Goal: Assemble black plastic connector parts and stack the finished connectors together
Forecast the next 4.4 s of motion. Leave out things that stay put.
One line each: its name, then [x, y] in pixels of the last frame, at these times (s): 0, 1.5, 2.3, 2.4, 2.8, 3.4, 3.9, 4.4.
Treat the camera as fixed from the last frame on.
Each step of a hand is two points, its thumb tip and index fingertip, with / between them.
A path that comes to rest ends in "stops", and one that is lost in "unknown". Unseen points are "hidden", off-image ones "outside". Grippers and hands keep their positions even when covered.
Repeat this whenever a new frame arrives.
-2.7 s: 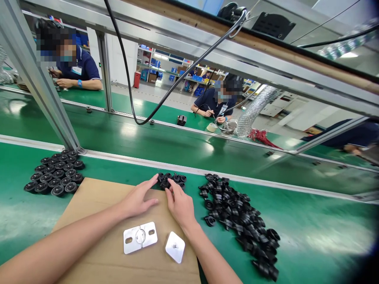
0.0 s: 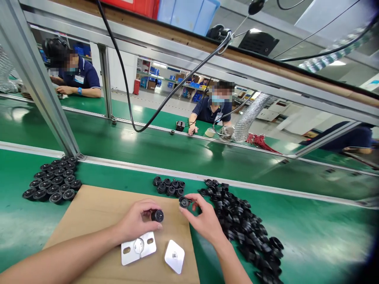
black connector cap with stem: [184, 202] [164, 213] [165, 219] [165, 217] [164, 219] [165, 218] [165, 215] [166, 213]
left hand: [162, 228]/[163, 213] [162, 222]/[164, 208] [162, 226]/[165, 214] [162, 225]/[164, 211] [161, 226]/[164, 212] [162, 228]/[165, 215] [161, 223]/[165, 209] [157, 212]/[162, 198]
right hand: [183, 207]/[185, 199] [167, 219]/[163, 210] [171, 215]/[167, 218] [175, 214]/[168, 209] [171, 220]/[161, 213] [166, 221]/[167, 223] [165, 221]/[164, 215] [165, 218]/[166, 211]

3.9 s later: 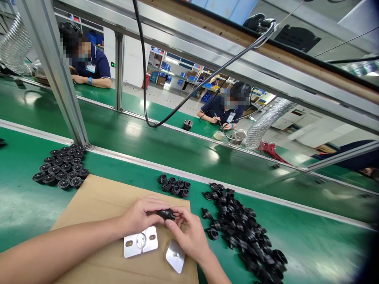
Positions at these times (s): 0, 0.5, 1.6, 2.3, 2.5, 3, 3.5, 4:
round black connector body: [162, 213] [165, 209] [193, 193] stops
black connector cap with stem: [170, 215] [172, 212] [194, 191] stops
round black connector body: hidden hidden hidden [138, 177] [159, 204] [164, 209] stops
black connector cap with stem: hidden hidden [206, 214] [203, 204] [190, 208] [174, 214] [172, 214] [171, 213]
left hand: [166, 222]/[171, 208] [162, 210]/[168, 197] [95, 157]/[92, 156] [139, 182]/[140, 179] [159, 210]/[161, 202] [165, 218]/[170, 208] [166, 220]/[173, 209] [167, 220]/[173, 210]
right hand: [170, 221]/[168, 214] [170, 218]/[171, 210] [215, 204]/[212, 207] [199, 206]/[200, 202] [188, 212]/[189, 204] [172, 220]/[171, 207] [169, 222]/[171, 212] [172, 219]/[171, 210]

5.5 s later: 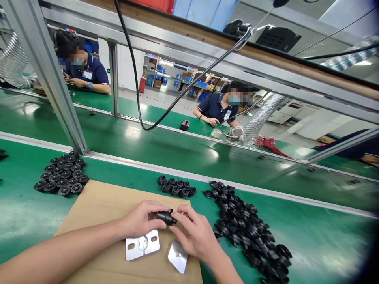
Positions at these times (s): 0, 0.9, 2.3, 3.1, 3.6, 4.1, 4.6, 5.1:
round black connector body: [162, 216] [165, 212] [192, 186] stops
black connector cap with stem: [170, 219] [172, 214] [192, 184] stops
round black connector body: hidden hidden hidden [134, 180] [147, 192] [160, 209] [163, 210] [163, 211]
black connector cap with stem: hidden hidden hidden [206, 207] [205, 211] [191, 204] [173, 212] [171, 214]
left hand: [167, 226]/[171, 213] [164, 218]/[169, 203] [103, 160]/[102, 157] [133, 184]/[138, 176] [150, 199]/[150, 193] [166, 219]/[168, 205] [165, 220]/[169, 206] [168, 219]/[172, 208]

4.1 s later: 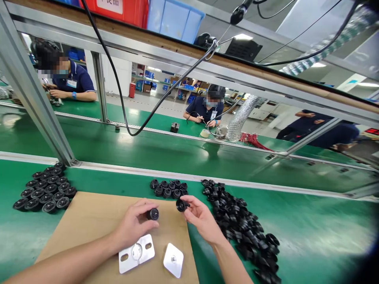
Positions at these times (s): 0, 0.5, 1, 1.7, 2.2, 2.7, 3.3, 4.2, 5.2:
round black connector body: [153, 214] [156, 216] [156, 217] [155, 216] [156, 219] [156, 218] [155, 217] [157, 222] [159, 222]
black connector cap with stem: [182, 205] [165, 216] [163, 218] [163, 217] [163, 220] [163, 220] [164, 217] [164, 221] [164, 223]
left hand: [159, 223]/[160, 209] [158, 225]/[161, 210] [160, 224]/[164, 211] [159, 222]/[163, 212] [159, 225]/[164, 215] [159, 225]/[163, 214] [160, 225]/[161, 214] [161, 229]/[163, 218] [159, 227]/[164, 216]
right hand: [184, 210]/[180, 200] [167, 224]/[165, 214] [165, 225]/[162, 214] [163, 223]/[161, 213] [163, 224]/[161, 217] [165, 224]/[160, 215] [161, 223]/[163, 225] [165, 218]/[167, 232] [162, 219]/[159, 225]

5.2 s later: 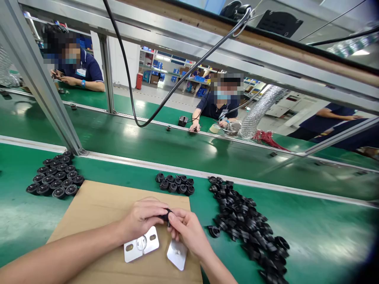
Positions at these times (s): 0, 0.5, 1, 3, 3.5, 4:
round black connector body: [163, 215] [164, 208] [165, 209] [193, 190] stops
black connector cap with stem: [169, 216] [171, 211] [171, 212] [195, 188] stops
black connector cap with stem: hidden hidden hidden hidden [211, 199] [200, 193]
left hand: [165, 220]/[170, 210] [163, 217]/[167, 203] [163, 214]/[166, 202] [71, 155]/[62, 154] [84, 158]/[75, 156] [150, 203]/[147, 194]
right hand: [168, 213]/[163, 218] [167, 215]/[167, 208] [168, 214]/[167, 211] unknown

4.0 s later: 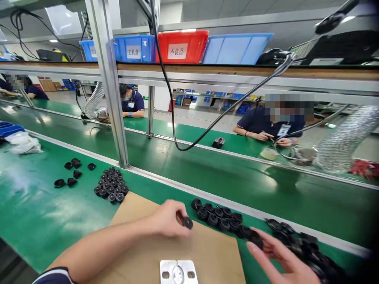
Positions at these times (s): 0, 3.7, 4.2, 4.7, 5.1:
round black connector body: [187, 223] hidden hidden [193, 240] [209, 248]
black connector cap with stem: [255, 240] hidden hidden [208, 247] [218, 250]

